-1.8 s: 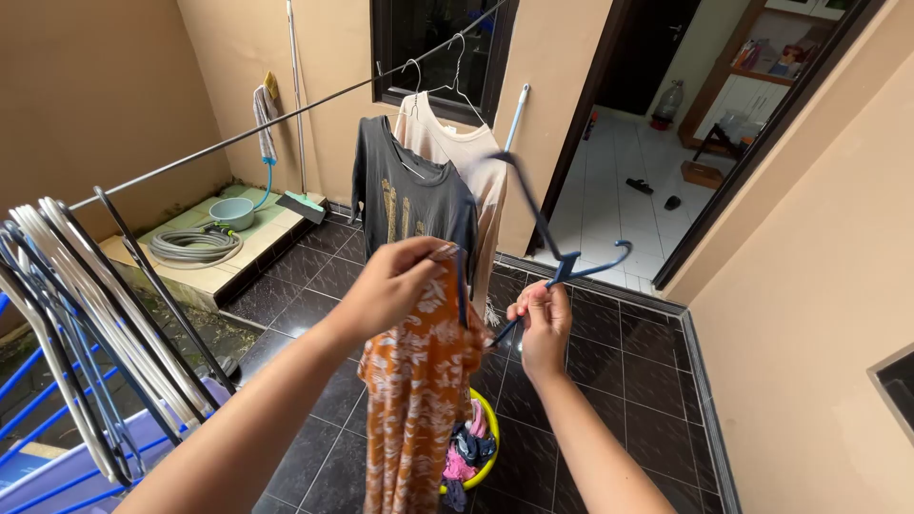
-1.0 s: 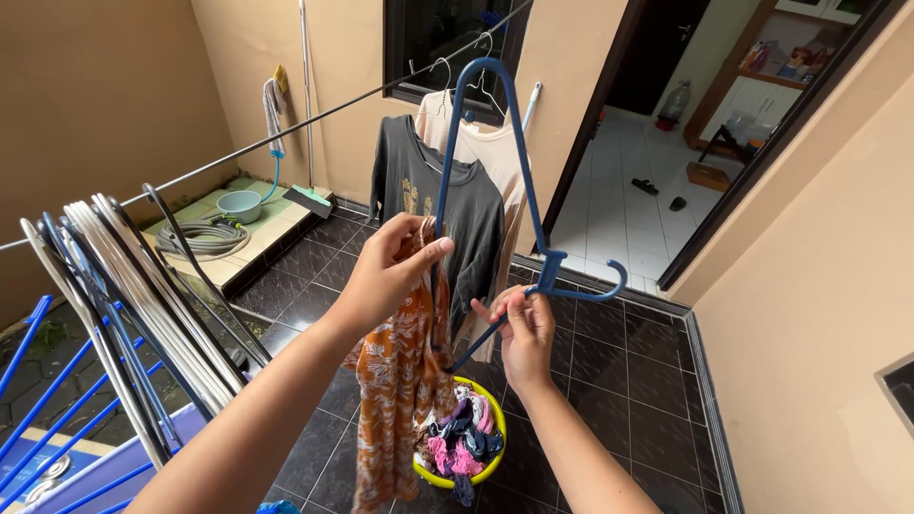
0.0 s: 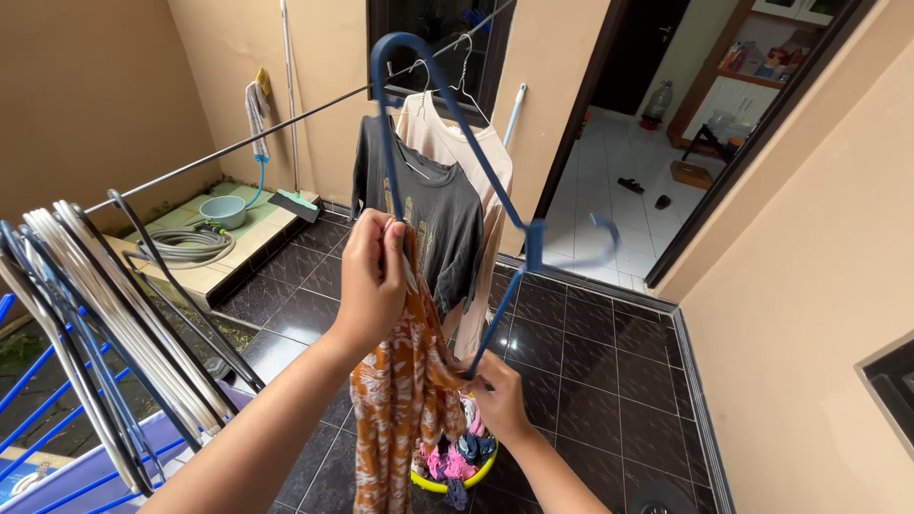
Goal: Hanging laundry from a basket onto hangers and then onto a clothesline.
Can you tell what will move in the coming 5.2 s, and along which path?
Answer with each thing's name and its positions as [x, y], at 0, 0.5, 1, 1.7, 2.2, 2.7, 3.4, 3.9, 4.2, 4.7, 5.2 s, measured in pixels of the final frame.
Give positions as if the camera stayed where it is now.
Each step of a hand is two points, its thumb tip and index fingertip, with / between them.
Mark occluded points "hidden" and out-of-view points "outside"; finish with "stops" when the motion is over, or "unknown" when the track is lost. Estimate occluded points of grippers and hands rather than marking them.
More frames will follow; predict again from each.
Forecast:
blue plastic hanger: [464, 221] [434, 214] [463, 242] [550, 275] [538, 313] [559, 299] [535, 299] [506, 262] [516, 272] [558, 244] [628, 262]
orange floral dress: [404, 385] [402, 384] [421, 395] [463, 410] [460, 420] [488, 396] [484, 422] [464, 392] [488, 395] [543, 378] [583, 402]
left hand: [398, 224]/[394, 239] [361, 222]/[363, 234] [394, 247]/[388, 253] [407, 293]/[419, 275] [387, 319]/[399, 314] [384, 313]/[404, 312] [467, 308]/[456, 290] [434, 264]/[415, 265] [447, 278]/[431, 270] [480, 249]/[466, 246] [517, 295]/[517, 227]
right hand: [463, 376]/[455, 369] [495, 358]/[492, 346] [501, 359]/[508, 358] [568, 313]/[603, 291] [589, 328]/[577, 296] [627, 315]/[612, 283] [595, 311]/[573, 284] [618, 311]/[609, 311] [643, 315]/[615, 298] [692, 292]/[702, 254] [713, 294]/[714, 293]

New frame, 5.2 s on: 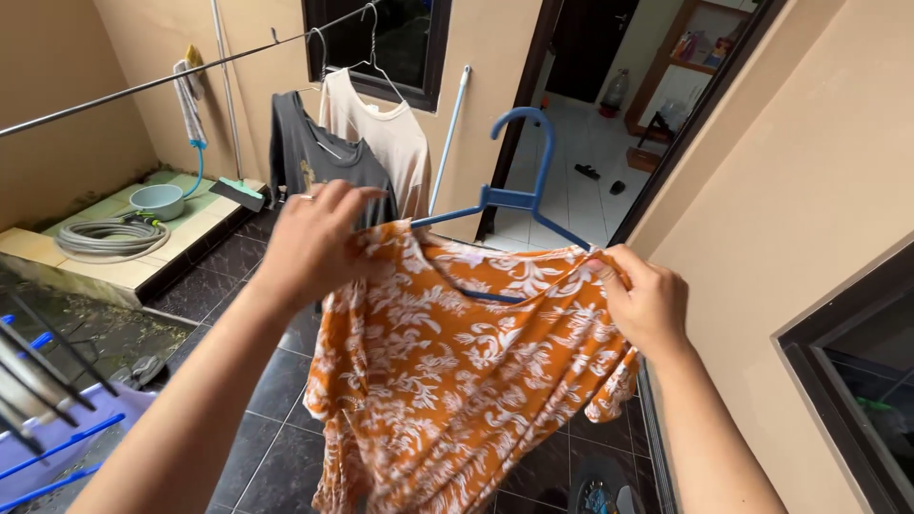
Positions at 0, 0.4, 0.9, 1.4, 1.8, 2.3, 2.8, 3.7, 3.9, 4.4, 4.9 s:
blue plastic hanger: [504, 228] [586, 193] [605, 93] [655, 55] [647, 39] [605, 21] outside [493, 12] [494, 12] [501, 15] hidden
orange floral dress: [457, 371] [514, 296] [505, 159] [568, 134] [598, 111] [599, 89] [560, 77] [501, 82] [502, 85] [523, 75] [523, 75]
left hand: [388, 264]/[379, 191] [395, 191]/[398, 202] [431, 69]/[457, 101] [460, 124]/[462, 121] [515, 105]/[507, 93] [519, 93]/[512, 78] [495, 75]/[490, 63] [484, 74]/[476, 67] [483, 77]/[474, 70] [488, 55]/[482, 60] [513, 93]/[515, 90]
right hand: [593, 261]/[596, 261] [667, 224]/[676, 227] [683, 145]/[690, 163] [715, 101]/[727, 115] [701, 75]/[715, 87] [652, 48]/[668, 54] [601, 3]/[615, 5] [516, 41]/[528, 44] [519, 47]/[530, 47] [524, 62]/[537, 45] [532, 120]/[540, 105]

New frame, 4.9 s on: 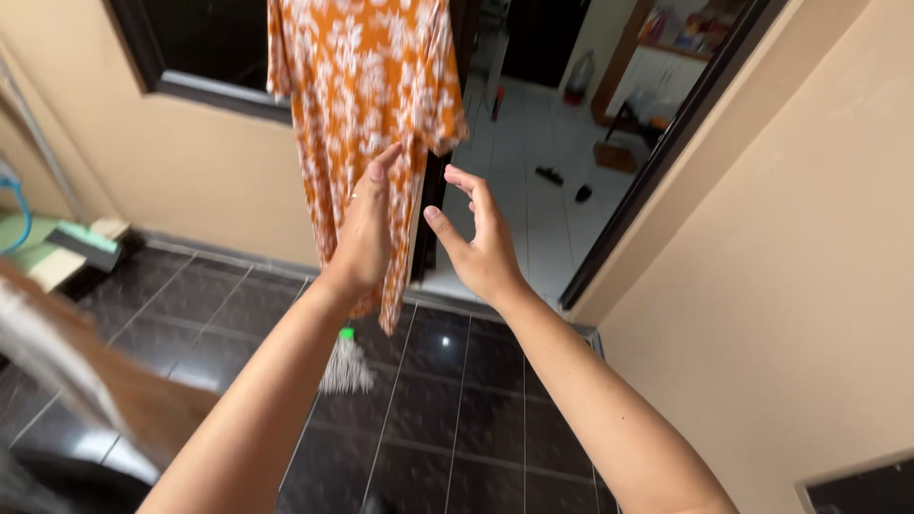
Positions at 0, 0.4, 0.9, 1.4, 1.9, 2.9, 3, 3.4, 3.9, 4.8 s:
left hand: [373, 167]/[396, 145] [328, 284]/[369, 236] outside/[202, 435] outside outside outside outside outside outside outside
right hand: [428, 212]/[447, 174] [391, 307]/[407, 257] [215, 507]/[245, 429] outside outside outside outside outside outside outside

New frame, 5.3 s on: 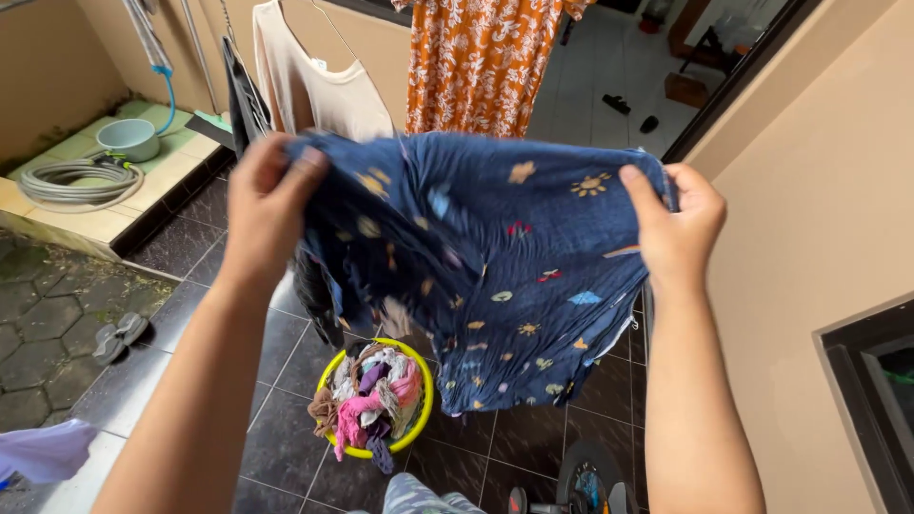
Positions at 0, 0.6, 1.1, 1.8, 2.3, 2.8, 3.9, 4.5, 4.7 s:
navy garment with colorful prints: [493, 257] [533, 285] [563, 287] [464, 336] [454, 318] [471, 319] [410, 358] [451, 334] [457, 337]
left hand: [318, 155]/[316, 154] [425, 269]/[418, 265] [509, 357]/[514, 345] [516, 267]/[527, 242] [497, 260]/[518, 184] [404, 264]/[369, 240] [455, 286]/[457, 266] [391, 310]/[343, 300] [458, 343]/[441, 323]
right hand: [628, 171]/[637, 179] [659, 166]/[668, 167] [633, 192]/[647, 179] [480, 358]/[490, 278] [473, 397]/[447, 321] [512, 280]/[518, 272] [459, 313]/[454, 295] [561, 233]/[559, 230] [516, 249]/[518, 248]

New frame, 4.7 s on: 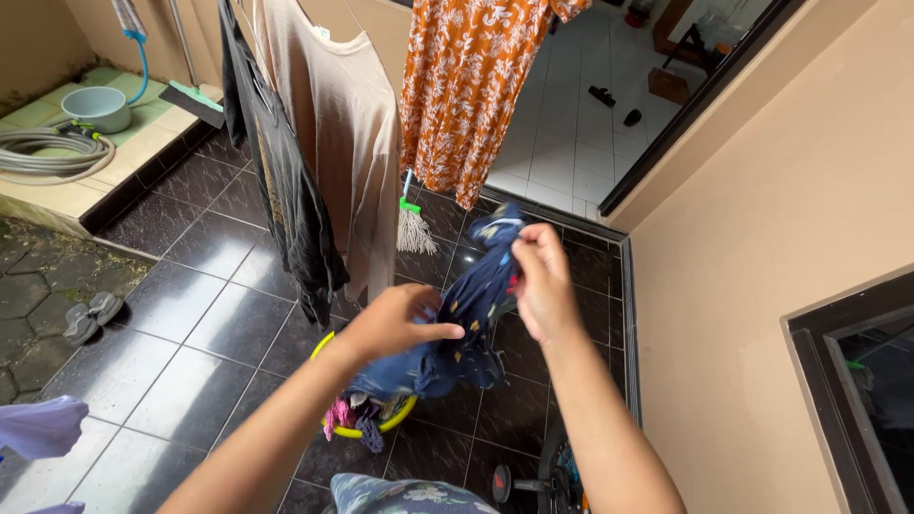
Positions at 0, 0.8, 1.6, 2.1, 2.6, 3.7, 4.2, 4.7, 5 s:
navy garment with colorful prints: [457, 326] [452, 325] [414, 342] [495, 295] [443, 337] [437, 325] [443, 356] [434, 308] [421, 344]
left hand: [458, 332]/[440, 313] [351, 246]/[342, 248] [447, 321]/[409, 266] [400, 323]/[403, 307] [439, 255]/[458, 242] [375, 260]/[363, 242] [450, 320]/[434, 316] [313, 274]/[305, 275] [403, 327]/[401, 292]
right hand: [517, 242]/[519, 241] [645, 236]/[642, 238] [473, 277]/[466, 269] [632, 207]/[601, 193] [523, 301]/[525, 276] [495, 243]/[495, 258] [502, 250]/[493, 267] [592, 237]/[575, 238] [458, 260]/[450, 274]

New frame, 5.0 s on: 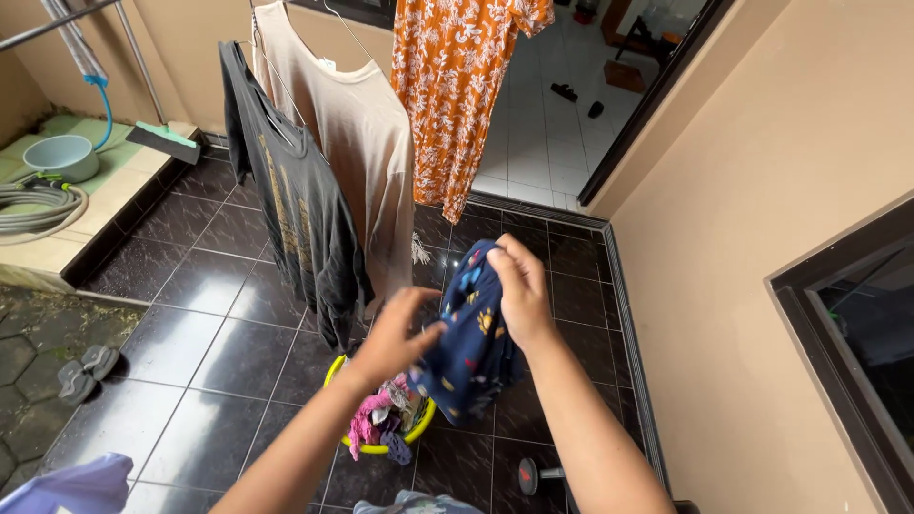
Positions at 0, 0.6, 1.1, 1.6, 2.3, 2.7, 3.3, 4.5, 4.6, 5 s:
navy garment with colorful prints: [468, 336] [405, 364] [390, 319] [403, 359] [421, 368] [402, 395] [452, 376] [506, 338] [513, 345] [473, 357]
left hand: [440, 325]/[432, 292] [407, 271]/[418, 283] [360, 238]/[386, 243] [362, 284]/[342, 285] [396, 286]/[392, 300] [453, 302]/[448, 311] [433, 356]/[420, 312] [363, 327]/[371, 315] [387, 327]/[391, 322] [278, 279]/[253, 278]
right hand: [491, 253]/[485, 267] [497, 277]/[500, 293] [444, 328]/[450, 314] [505, 265]/[491, 257] [501, 287]/[497, 283] [468, 308]/[461, 314] [503, 291]/[496, 287] [707, 260]/[676, 246] [712, 259]/[684, 249] [737, 261]/[737, 247]

